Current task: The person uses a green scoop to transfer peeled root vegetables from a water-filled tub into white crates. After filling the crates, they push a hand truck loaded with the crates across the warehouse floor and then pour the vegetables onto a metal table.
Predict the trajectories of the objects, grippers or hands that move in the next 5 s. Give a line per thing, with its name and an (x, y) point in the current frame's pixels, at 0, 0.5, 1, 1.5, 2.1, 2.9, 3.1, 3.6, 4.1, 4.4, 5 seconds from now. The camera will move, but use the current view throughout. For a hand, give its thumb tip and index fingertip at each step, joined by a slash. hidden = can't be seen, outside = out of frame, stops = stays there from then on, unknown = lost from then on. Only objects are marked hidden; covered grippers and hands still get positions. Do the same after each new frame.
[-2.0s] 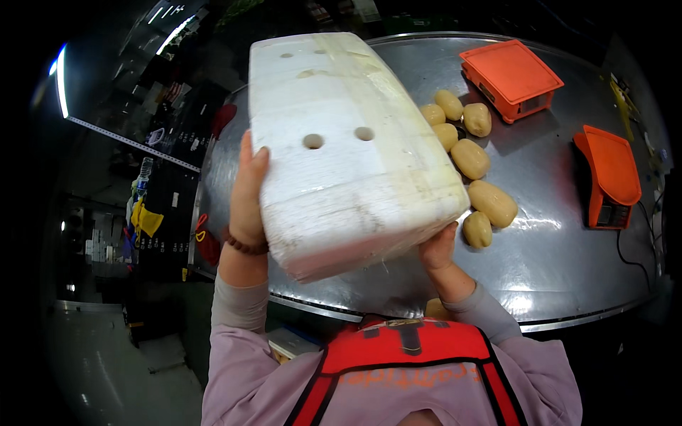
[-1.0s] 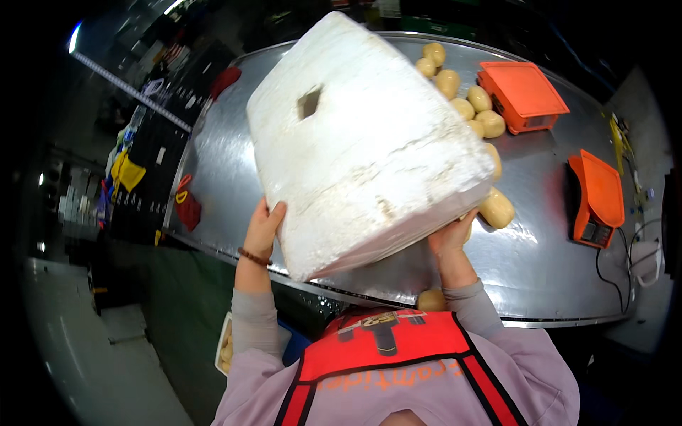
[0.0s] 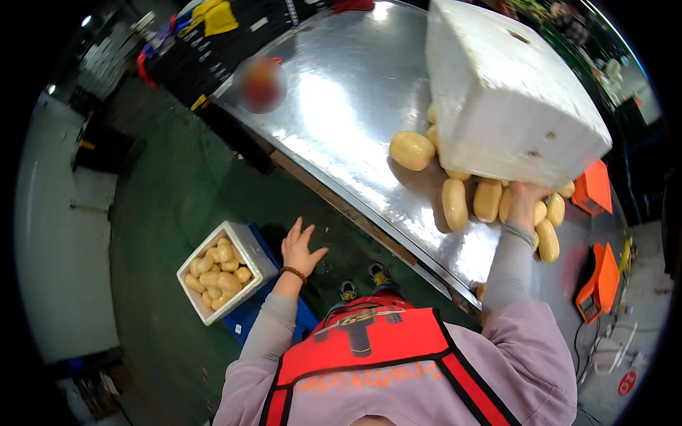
white foam box with yellowish tape: (509, 98) (461, 43) (200, 111) (236, 343) (243, 337) stops
white foam box with printed tape: (224, 273) (224, 273) (224, 273) (224, 273) (224, 273) (225, 266) (229, 267) (220, 259) (229, 251) (230, 245) (238, 247)
batch of peeled lotus roots: (217, 274) (217, 274) (217, 274) (217, 274) (217, 274) (220, 266) (224, 268) (216, 260) (229, 248) (229, 244) (234, 251)
left hand: (322, 250)/(312, 232) (263, 325)/(233, 313) (267, 324)/(238, 324) outside (270, 304)/(258, 313) (241, 307)/(233, 312) (240, 310)/(231, 313) (240, 314)/(232, 318) (199, 291)/(204, 297) (206, 285)/(207, 288) (217, 299)/(216, 298)
right hand: (558, 173)/(548, 152) (562, 113)/(538, 93) (305, 50)/(280, 47) (256, 346)/(242, 347) (265, 232)/(270, 226) (266, 229)/(271, 238) (267, 232)/(270, 239) (253, 220)/(254, 226) (243, 193)/(248, 200) (245, 190)/(249, 197) (267, 193)/(270, 202)

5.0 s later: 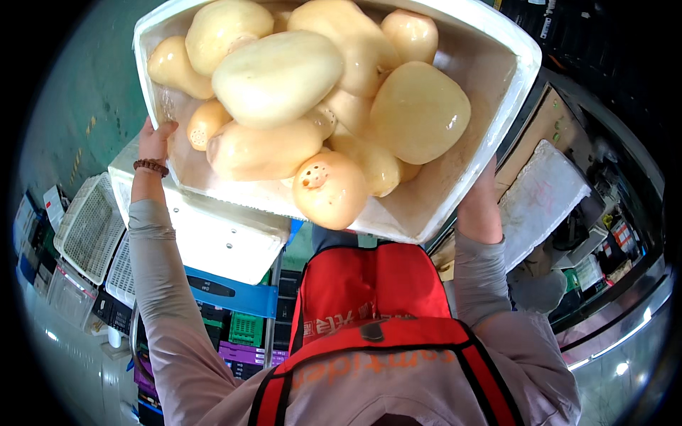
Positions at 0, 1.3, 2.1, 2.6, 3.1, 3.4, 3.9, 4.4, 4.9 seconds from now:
white foam box with printed tape: (332, 115) outside outside outside outside outside (517, 419) (533, 394) (534, 383)
batch of peeled lotus roots: (311, 104) outside outside (537, 405) (534, 399) (532, 405) (529, 399) (513, 403) (513, 399)
right hand: (490, 124)/(463, 113) outside outside/(487, 425) outside outside/(474, 422) (496, 415)/(500, 405) (489, 400)/(494, 388) (515, 401)/(526, 386) (507, 370)/(513, 361)

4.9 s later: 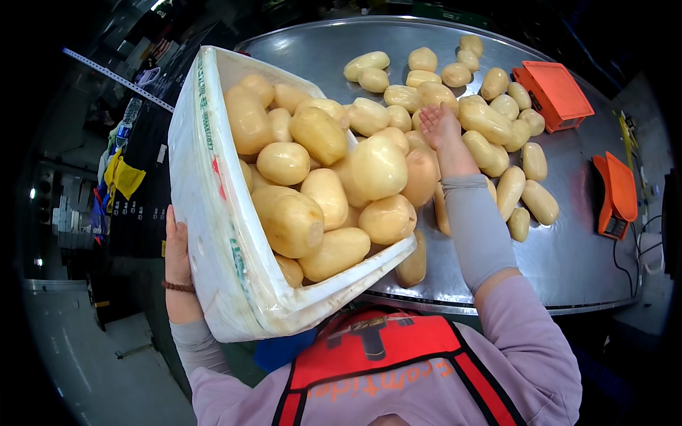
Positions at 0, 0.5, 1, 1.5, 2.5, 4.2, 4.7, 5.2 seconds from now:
white foam box with printed tape: (279, 202) (274, 188) (265, 174) (253, 147) (296, 139) (251, 126) (278, 90) (328, 83)
batch of peeled lotus roots: (325, 179) (320, 174) (347, 162) (360, 170) (307, 210) stops
left hand: (176, 222)/(178, 202) (170, 256)/(200, 230) (165, 243)/(190, 212) (157, 186)/(185, 166) (188, 141)/(222, 102) (229, 212)/(246, 196) (275, 239)/(273, 219) (312, 262)/(273, 232)
right hand: (441, 101)/(425, 105) (423, 212)/(410, 177) (333, 280)/(348, 250) (305, 231)/(313, 214) (402, 171)/(389, 142) (356, 128)/(335, 119) (387, 111)/(371, 95) (449, 126)/(433, 103)

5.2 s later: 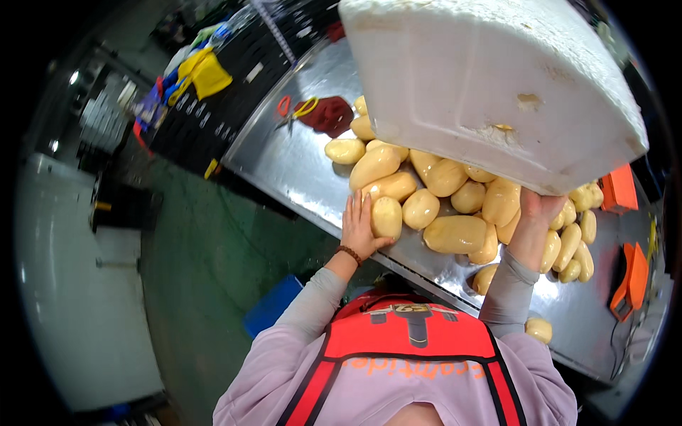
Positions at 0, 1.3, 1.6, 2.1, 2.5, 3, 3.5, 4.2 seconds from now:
white foam box with printed tape: (490, 91) (290, 393) (274, 395) (274, 395) (274, 395) hidden hidden hidden
left hand: (390, 242)/(366, 197) outside outside (226, 352)/(224, 361) (258, 353)/(275, 366) (172, 279)/(173, 289) (161, 206)/(162, 214) (162, 109)/(168, 115)
right hand: (568, 173)/(561, 151) (330, 412)/(318, 405) (293, 336)/(294, 333) (246, 227)/(244, 216) (227, 222)/(228, 215) (210, 206)/(215, 202) (172, 165)/(177, 164) (185, 82)/(193, 78)

